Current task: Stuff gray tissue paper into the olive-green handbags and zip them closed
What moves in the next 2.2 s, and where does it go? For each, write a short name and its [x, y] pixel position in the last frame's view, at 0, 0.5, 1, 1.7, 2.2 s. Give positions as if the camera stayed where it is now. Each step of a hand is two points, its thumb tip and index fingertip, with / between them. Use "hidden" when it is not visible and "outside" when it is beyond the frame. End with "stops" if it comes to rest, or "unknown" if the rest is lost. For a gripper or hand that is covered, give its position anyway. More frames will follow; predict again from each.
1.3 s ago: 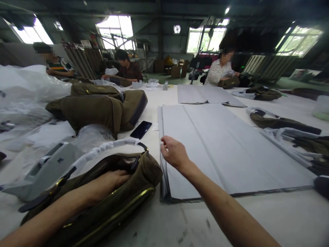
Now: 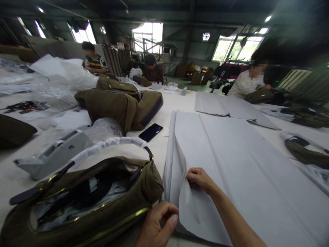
gray tissue paper sheet: [239, 173] [236, 169] [223, 161] [226, 161] [223, 156]
left hand: [174, 217]/[178, 216] [190, 212]/[191, 214] [177, 211]/[178, 216] [183, 216]/[183, 218] [176, 205]/[180, 204]
right hand: [188, 177]/[189, 179] [177, 168]/[179, 163] [184, 164]/[188, 166] [186, 158]/[187, 159] [185, 158]/[185, 161]

